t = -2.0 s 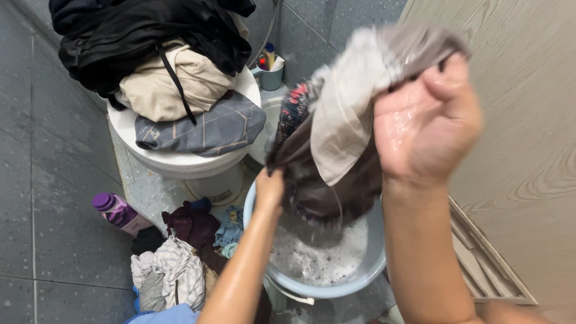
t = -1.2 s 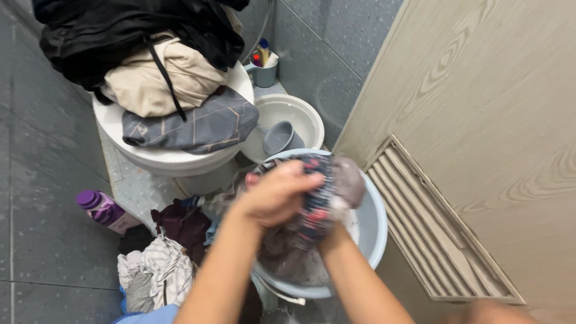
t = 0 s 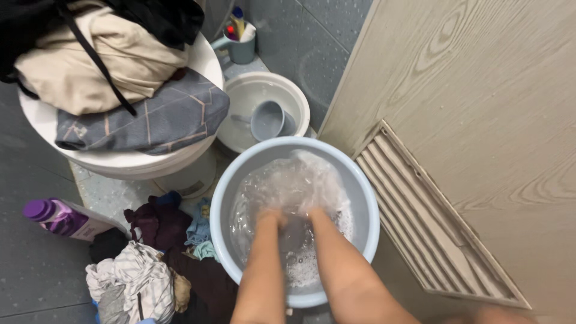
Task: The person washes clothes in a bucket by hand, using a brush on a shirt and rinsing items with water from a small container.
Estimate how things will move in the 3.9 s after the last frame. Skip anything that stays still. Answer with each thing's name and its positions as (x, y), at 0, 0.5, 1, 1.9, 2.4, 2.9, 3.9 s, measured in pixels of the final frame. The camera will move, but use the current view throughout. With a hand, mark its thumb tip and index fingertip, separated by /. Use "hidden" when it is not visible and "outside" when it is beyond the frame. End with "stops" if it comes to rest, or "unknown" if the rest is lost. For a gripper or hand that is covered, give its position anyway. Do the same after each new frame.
taupe and cream garment with floral trim: (290, 202) (289, 170) (285, 140) (262, 192) outside outside outside
left hand: (293, 223)/(284, 206) (305, 206)/(275, 184) (253, 122)/(250, 110) (273, 145)/(283, 133) outside outside (154, 273)/(133, 257)
right hand: (297, 209)/(305, 199) (304, 106)/(305, 103) (343, 160)/(304, 169) (269, 218)/(249, 208) outside outside (176, 233)/(164, 228)

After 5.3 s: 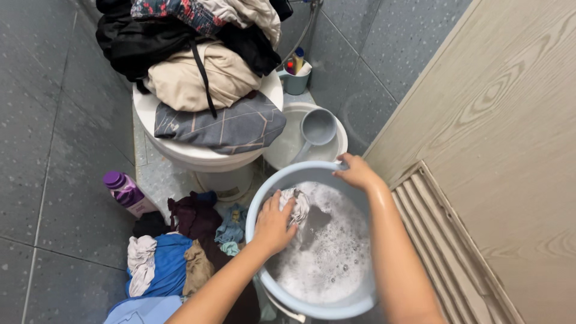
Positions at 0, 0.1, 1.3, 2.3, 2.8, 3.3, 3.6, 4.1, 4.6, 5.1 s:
white striped garment: (292, 209) (291, 211) (282, 217) (303, 214) stops
light blue wash basin: (320, 240) (320, 240) (297, 242) (302, 238) (301, 236) (297, 231) stops
grey-blue water dipper: (319, 127) (319, 127) (319, 127) (319, 127) (319, 127) (319, 127) (314, 104) (316, 106) (331, 102) (323, 125)
left hand: (295, 226)/(292, 200) (294, 227)/(292, 198) (278, 199)/(281, 188) (285, 198)/(280, 191) (264, 190)/(251, 174) (265, 180)/(255, 169) stops
right hand: (332, 173)/(336, 161) (337, 177)/(343, 165) (330, 184)/(338, 180) (328, 175)/(322, 151) (314, 155)/(314, 155) (309, 152)/(308, 139) (310, 154)/(309, 154) (309, 154)/(315, 151) (317, 153)/(321, 140) (319, 157)/(323, 154)

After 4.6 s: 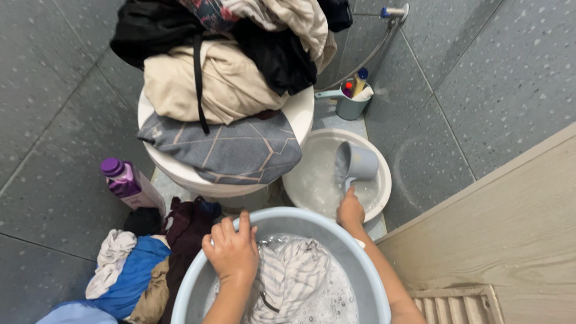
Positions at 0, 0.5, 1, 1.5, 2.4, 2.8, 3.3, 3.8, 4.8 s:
grey-blue water dipper: (356, 163) (337, 189) (344, 166) (341, 183) (348, 124) (334, 172) (326, 192) (324, 165) (324, 115)
right hand: (343, 203)/(352, 188) (343, 209)/(350, 206) (360, 195)/(354, 201) (372, 197)/(366, 210) (337, 155)/(336, 160) (342, 182)/(348, 181) (356, 197)/(361, 193) (355, 175)/(351, 181) (372, 142)/(370, 146)

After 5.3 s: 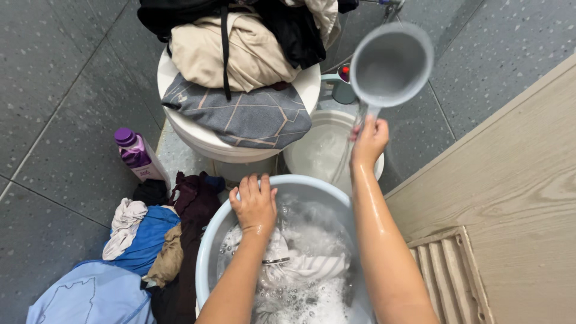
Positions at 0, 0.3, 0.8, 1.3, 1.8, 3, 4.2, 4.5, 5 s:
grey-blue water dipper: (391, 65) (351, 134) (328, 219) stops
dark brown-black garment: (178, 295) (178, 295) (178, 295) (145, 258) (231, 108) (300, 237) (317, 177) (321, 215) (290, 268)
left hand: (275, 189)/(265, 175) (275, 191)/(264, 174) (193, 226)/(164, 205) (130, 235)/(99, 225) outside (279, 237)/(262, 210) (271, 151)/(281, 162) (265, 154)/(261, 154) (286, 238)/(287, 200)
right hand: (370, 115)/(366, 121) (328, 149)/(353, 130) (321, 162)/(323, 155) (319, 154)/(319, 149) (293, 144)/(298, 127) (291, 263)/(297, 241) (477, 88)/(512, 53) (482, 148)/(488, 132) (344, 214)/(343, 200)

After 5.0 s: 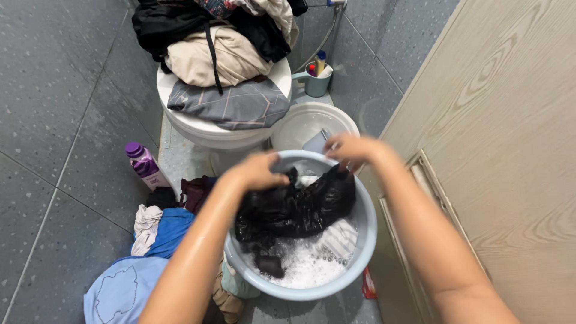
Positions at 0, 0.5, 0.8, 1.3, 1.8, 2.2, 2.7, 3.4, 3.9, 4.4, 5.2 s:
dark brown-black garment: (295, 207) (285, 200) (287, 196) (288, 192) (273, 169) (288, 177) (294, 207) (271, 110) (278, 142) (245, 149) outside
left hand: (287, 184)/(282, 161) (290, 240)/(280, 206) (278, 223)/(281, 204) (287, 222)/(283, 186) (283, 207)/(277, 161) (262, 182)/(259, 158) (273, 238)/(284, 203) (280, 161)/(282, 147) (269, 133)/(275, 119) (250, 119)/(264, 117) (259, 144)/(261, 148)
right hand: (326, 158)/(325, 152) (299, 222)/(304, 217) (298, 209)/(310, 194) (302, 200)/(303, 200) (284, 135)/(281, 135) (343, 116)/(345, 109) (290, 221)/(302, 206) (291, 78)/(285, 77) (309, 120)/(291, 117) (253, 130)/(238, 122) outside

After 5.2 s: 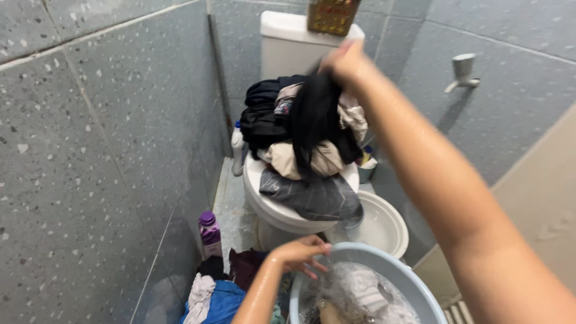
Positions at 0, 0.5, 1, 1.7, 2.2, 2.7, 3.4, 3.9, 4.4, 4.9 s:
dark brown-black garment: (315, 112) (310, 89) (310, 89) (310, 89) hidden hidden hidden hidden hidden hidden
tan cloth: (331, 313) (331, 313) (331, 313) (324, 307) (318, 303) (329, 307) outside outside stops
maroon garment: (247, 266) (247, 266) (247, 266) (256, 280) (250, 277) (256, 278) outside outside outside outside
small navy blue cloth: (263, 265) (263, 265) (263, 265) (263, 265) (265, 266) (254, 251) (374, 303) (341, 312) (352, 300) (344, 278)
left hand: (328, 247)/(326, 249) (320, 260)/(320, 264) (239, 255)/(241, 259) (265, 283)/(254, 263) (270, 288)/(264, 260) (259, 259)/(249, 246) (355, 302)/(357, 272) outside/(329, 298) (332, 315)/(328, 296) (337, 250)/(349, 252)
right hand: (323, 65)/(345, 49) (310, 98)/(327, 82) (304, 314)/(310, 307) outside outside/(321, 300) (332, 322)/(331, 299) (376, 294)/(366, 293) (349, 322)/(355, 312) (370, 295)/(368, 286) (319, 302)/(331, 286)

